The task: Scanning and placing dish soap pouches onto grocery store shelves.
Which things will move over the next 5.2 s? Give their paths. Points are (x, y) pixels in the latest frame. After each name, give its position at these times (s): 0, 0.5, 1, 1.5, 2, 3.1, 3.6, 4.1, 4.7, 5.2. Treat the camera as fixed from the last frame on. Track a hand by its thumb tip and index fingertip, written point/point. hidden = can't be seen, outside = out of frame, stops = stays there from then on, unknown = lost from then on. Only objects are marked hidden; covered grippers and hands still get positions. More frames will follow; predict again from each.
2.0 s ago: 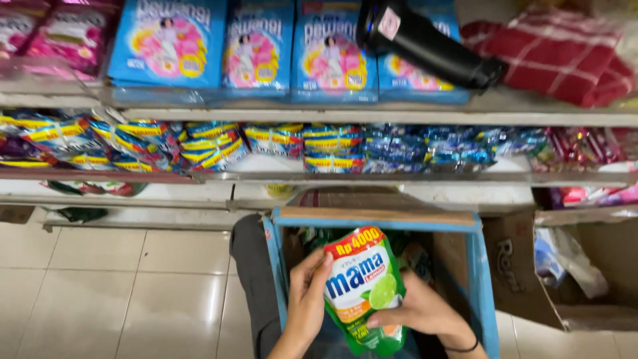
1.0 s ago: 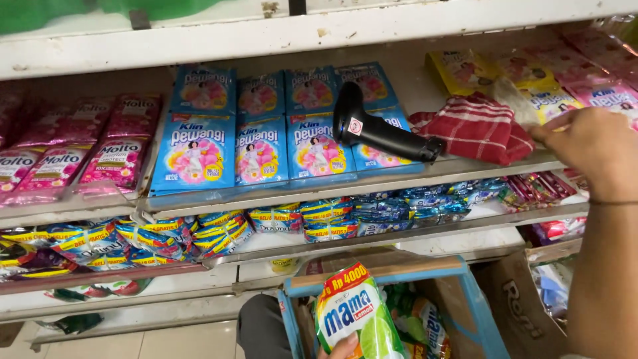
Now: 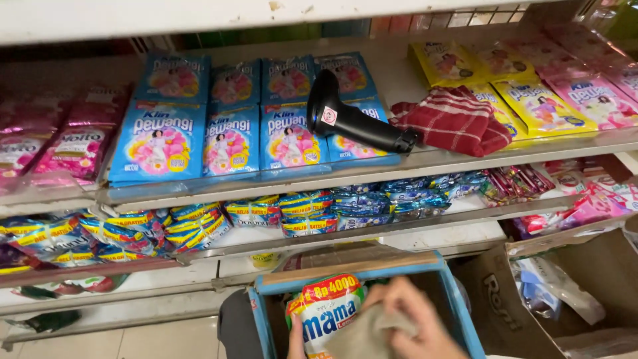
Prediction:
green Mama Lemon dish soap pouch: (329, 317) (320, 330) (332, 336) (346, 346) (344, 355) outside outside outside outside outside
beige wiping cloth: (367, 334) (351, 312) (333, 328) (341, 319) (345, 311) (338, 342) (327, 342) (334, 337) (330, 343) (326, 338)
left hand: (291, 315)/(321, 297) (283, 323)/(319, 305) (301, 321)/(331, 310) (313, 324)/(334, 310) (313, 331)/(343, 319) (317, 349)/(341, 341) outside/(342, 337) outside/(351, 342) outside/(347, 343) (307, 354)/(345, 335)
right hand: (386, 338)/(393, 313) (355, 322)/(348, 293) (344, 331)/(327, 319) (354, 327)/(342, 320) (352, 323)/(340, 315) (344, 345)/(336, 336) (333, 346)/(328, 338) (334, 350)/(333, 341) (327, 357)/(324, 349) (329, 350)/(328, 347)

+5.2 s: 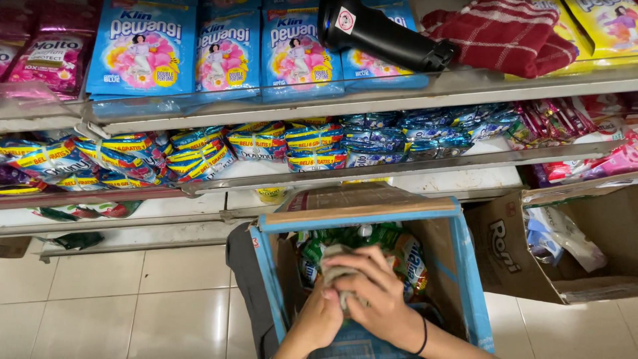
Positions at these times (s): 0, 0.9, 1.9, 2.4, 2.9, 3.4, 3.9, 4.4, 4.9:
green Mama Lemon dish soap pouch: (345, 301) (338, 292) (337, 281) (339, 284) (346, 273) (337, 267) (331, 267) (348, 299) (344, 274)
beige wiping cloth: (339, 269) (349, 264) (371, 251) (387, 259) (397, 246) (334, 256) (365, 309) (353, 243) (383, 320)
left hand: (318, 282)/(356, 267) (299, 267)/(340, 261) (303, 250)/(333, 235) (290, 251)/(321, 232) (306, 269)/(330, 248) (297, 269)/(321, 245) (293, 259)/(328, 246) (314, 261)/(345, 248) (304, 254)/(338, 242)
right hand: (341, 280)/(341, 277) (349, 282)/(348, 264) (369, 260)/(369, 249) (366, 274)/(373, 246) (380, 250)/(383, 239) (323, 288)/(298, 257) outside/(340, 355) (354, 274)/(327, 243) outside

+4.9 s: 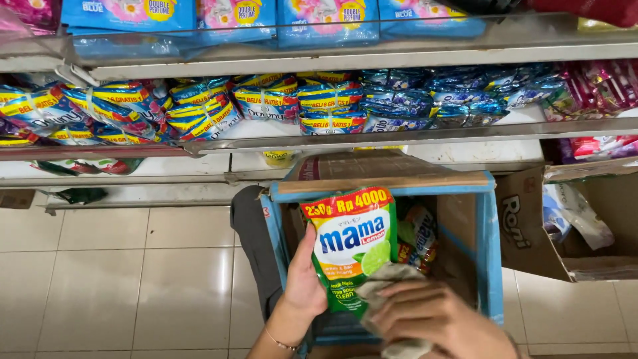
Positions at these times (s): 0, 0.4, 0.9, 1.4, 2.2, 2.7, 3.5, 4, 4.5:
green Mama Lemon dish soap pouch: (352, 248) (336, 249) (346, 247) (326, 244) (331, 264) (317, 266) (318, 269) (296, 254) (346, 243)
beige wiping cloth: (394, 299) (361, 230) (434, 296) (363, 258) (369, 241) (379, 267) (372, 240) (390, 222) (376, 200)
left hand: (310, 226)/(347, 214) (305, 224)/(342, 212) (301, 225)/(337, 211) (290, 230)/(325, 211) (290, 249)/(328, 225) (262, 257)/(295, 229) (268, 264)/(295, 232) (242, 262)/(275, 222) (305, 253)/(334, 228)
right hand: (395, 358)/(388, 344) (361, 262)/(347, 228) (456, 305)/(447, 294) (365, 271)/(355, 234) (368, 265)/(350, 231) (387, 280)/(367, 267) (376, 240)/(351, 222) (386, 236)/(374, 227) (367, 197)/(358, 181)

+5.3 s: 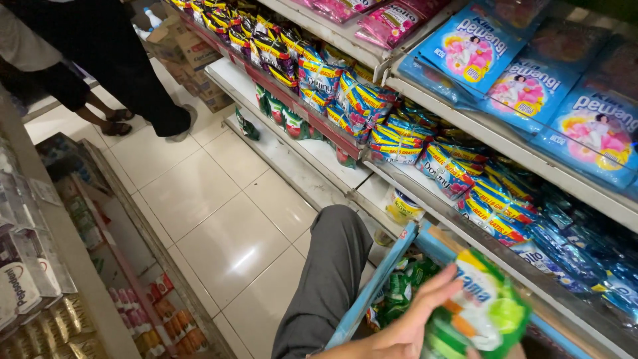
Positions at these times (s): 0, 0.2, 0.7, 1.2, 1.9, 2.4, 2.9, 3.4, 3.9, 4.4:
green Mama Lemon dish soap pouch: (477, 307) (452, 309) (418, 312) (442, 316) (422, 349) (423, 355) (419, 353) (422, 349) outside (423, 356)
beige wiping cloth: (497, 344) (494, 348) (488, 357) (420, 354) (462, 342) (460, 347) (428, 351) (455, 346) (460, 349) (451, 356)
left hand: (411, 338)/(456, 278) (429, 316)/(431, 255) (398, 290)/(430, 293) (405, 294)/(442, 301) (407, 317)/(435, 327) (416, 326)/(444, 341) (407, 317)/(439, 326) (402, 313)/(441, 322) (406, 326)/(440, 338) (404, 330)/(446, 340)

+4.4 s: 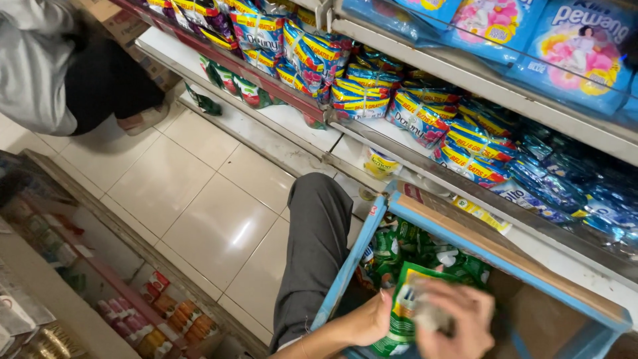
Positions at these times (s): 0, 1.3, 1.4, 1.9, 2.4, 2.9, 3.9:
green Mama Lemon dish soap pouch: (404, 311) (399, 302) (401, 299) (391, 300) (410, 333) (396, 308) (397, 264)
beige wiping cloth: (431, 309) (410, 305) (442, 298) (424, 310) (471, 306) (464, 337) (398, 351)
left hand: (381, 292)/(426, 290) (381, 279)/(412, 289) (377, 274)/(410, 276) (366, 264)/(400, 255) (392, 301)/(421, 302) (358, 270)/(395, 252) (364, 253)/(403, 234)
right hand: (414, 300)/(431, 290) (406, 299)/(415, 291) (426, 292)/(435, 284) (424, 297)/(430, 295) (456, 292)/(472, 295) (449, 319)/(464, 323) outside/(395, 350)

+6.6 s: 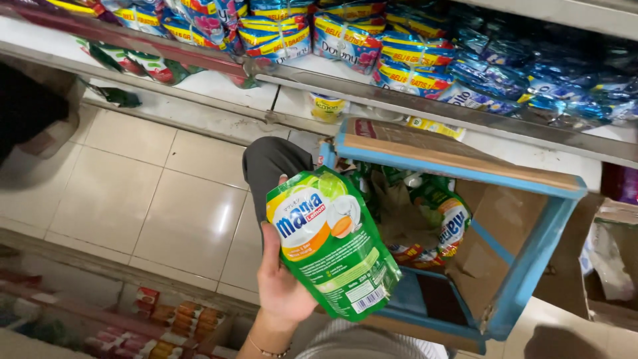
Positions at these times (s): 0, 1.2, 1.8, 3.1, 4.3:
green Mama Lemon dish soap pouch: (331, 242) (336, 241) (360, 244) (390, 224) (367, 239)
beige wiping cloth: (404, 214) (496, 260) (418, 260) (356, 278) outside
left hand: (262, 224)/(285, 185) (278, 236)/(300, 192) (305, 237)/(328, 193) (344, 225)/(370, 194) (307, 212)/(342, 181)
right hand: (481, 345)/(518, 328) (492, 275)/(509, 238) (416, 266)/(411, 246) (372, 305)/(378, 290) outside

